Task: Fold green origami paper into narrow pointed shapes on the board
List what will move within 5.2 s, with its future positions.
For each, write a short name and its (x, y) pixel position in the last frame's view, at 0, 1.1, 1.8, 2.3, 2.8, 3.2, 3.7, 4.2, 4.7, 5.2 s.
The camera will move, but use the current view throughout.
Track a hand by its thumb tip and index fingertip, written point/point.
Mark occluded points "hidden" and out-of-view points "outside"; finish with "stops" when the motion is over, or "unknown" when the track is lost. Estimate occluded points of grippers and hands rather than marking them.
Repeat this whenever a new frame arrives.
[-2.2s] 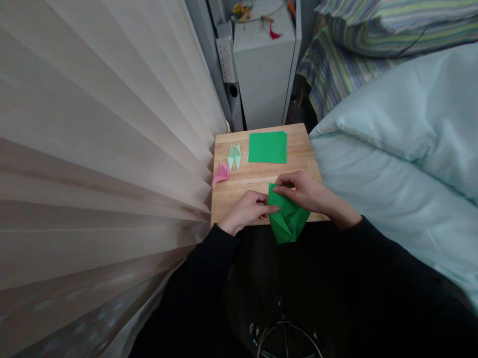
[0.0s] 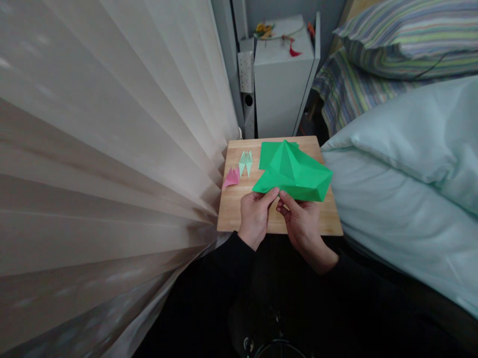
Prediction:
creased green origami paper: (294, 174) (295, 175) (289, 174) (291, 176) (292, 176) (296, 168) (297, 165) stops
left hand: (282, 189)/(278, 190) (280, 194)/(273, 177) (274, 189)/(270, 178) (275, 188)/(270, 183) (276, 190)/(270, 182) (265, 185)/(260, 177) (266, 186)/(259, 179) (269, 188)/(261, 181) (267, 185)/(258, 183) (261, 179)/(253, 180)
right hand: (279, 192)/(285, 198) (282, 190)/(287, 196) (282, 191)/(288, 190) (287, 187)/(292, 190) (289, 185)/(294, 187) (292, 185)/(299, 186) (291, 184)/(300, 187) (291, 184)/(301, 188) (290, 186)/(300, 191) (294, 183)/(302, 185)

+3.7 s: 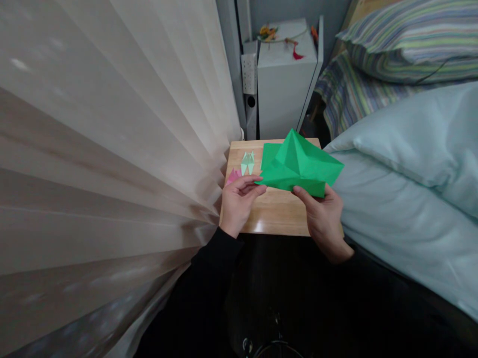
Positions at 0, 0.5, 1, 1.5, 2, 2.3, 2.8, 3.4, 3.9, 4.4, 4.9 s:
creased green origami paper: (300, 167) (300, 167) (300, 168) (301, 166) (281, 168) (305, 240) (296, 244) (296, 241) (287, 245) stops
left hand: (268, 187)/(261, 180) (271, 189)/(263, 182) (269, 186)/(260, 184) (263, 181)/(255, 181) (255, 177)/(251, 180) (274, 205)/(266, 208) (285, 206)/(274, 209) (283, 199)/(276, 203) stops
right hand: (293, 186)/(302, 189) (293, 186)/(303, 190) (292, 187)/(302, 193) (296, 184)/(304, 187) (284, 191)/(286, 192) (315, 171)/(314, 183) (286, 202)/(288, 213) (280, 206)/(285, 213) (280, 203)/(282, 212) (279, 204)/(283, 213) (275, 210)/(281, 213)

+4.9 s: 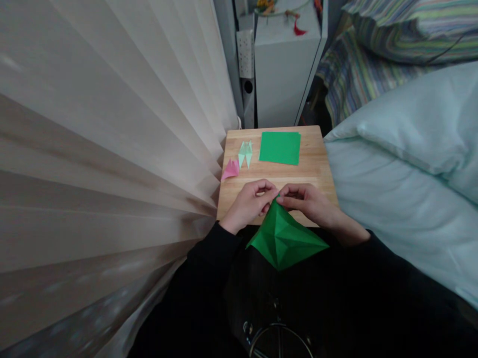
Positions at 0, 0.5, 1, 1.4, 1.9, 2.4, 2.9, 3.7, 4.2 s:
creased green origami paper: (284, 238) (292, 233) (289, 236) (303, 237) (294, 198) (290, 303) (290, 303) (290, 303) (278, 277)
left hand: (281, 190)/(275, 196) (288, 200)/(280, 202) (288, 192)/(277, 200) (291, 198)/(287, 192) (282, 192)/(271, 186) (271, 189)/(267, 189) (277, 199)/(280, 201) (275, 250)/(279, 257) (269, 236)/(271, 238)
right hand: (274, 202)/(280, 205) (280, 193)/(286, 198) (281, 197)/(285, 194) (283, 195)/(285, 188) (285, 188)/(286, 181) (280, 188)/(277, 192) (280, 193)/(275, 199) unknown

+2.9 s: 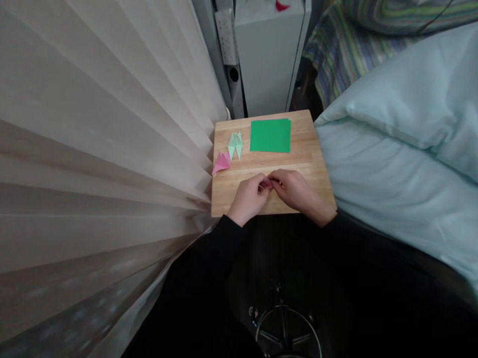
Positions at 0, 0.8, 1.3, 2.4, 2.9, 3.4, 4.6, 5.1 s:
creased green origami paper: (294, 285) (294, 285) (279, 263) (273, 197) (280, 205) (289, 208) (290, 203) (288, 202)
left hand: (270, 188)/(273, 190) (271, 238)/(276, 244) (264, 225)/(267, 227) (269, 175)/(266, 175) (275, 179)/(269, 170) (273, 178)/(265, 180) (272, 192)/(271, 189) (273, 196)/(275, 190)

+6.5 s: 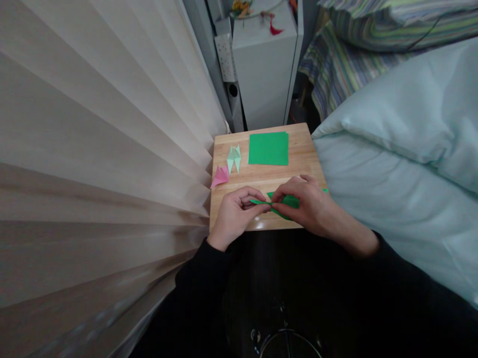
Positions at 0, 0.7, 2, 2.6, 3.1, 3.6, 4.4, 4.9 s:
creased green origami paper: (285, 205) (282, 200) (283, 201) (281, 219) (279, 224) (276, 220) (264, 226) (273, 243)
left hand: (275, 209)/(264, 202) (267, 197)/(262, 198) (262, 192)/(257, 193) (267, 193)/(262, 195) (271, 196)/(262, 198) (266, 193)/(257, 194) (270, 194)/(262, 192) (277, 204)/(266, 202)
right hand: (273, 205)/(273, 207) (271, 199)/(271, 205) (269, 200)/(270, 207) (271, 196)/(272, 203) (270, 198)/(270, 206) (262, 204)/(262, 202) (270, 200)/(269, 204) (272, 209)/(278, 192)

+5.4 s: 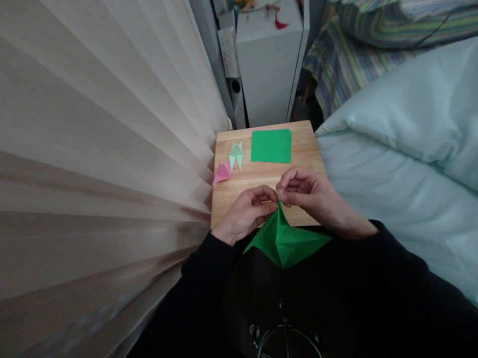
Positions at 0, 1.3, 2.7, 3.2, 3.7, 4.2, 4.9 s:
creased green origami paper: (283, 239) (267, 227) (264, 234) (265, 220) (275, 223) (273, 224) (271, 224)
left hand: (285, 208)/(273, 202) (280, 197)/(280, 200) (286, 205)/(284, 206) (270, 189)/(267, 192) (266, 184)/(262, 186) (265, 185)/(260, 186) (262, 185)/(258, 187)
right hand: (277, 199)/(284, 189) (267, 193)/(276, 194) (273, 192)/(285, 199) (266, 195)/(271, 191) (273, 196)/(274, 203) (272, 198)/(272, 206) (272, 199)/(273, 208)

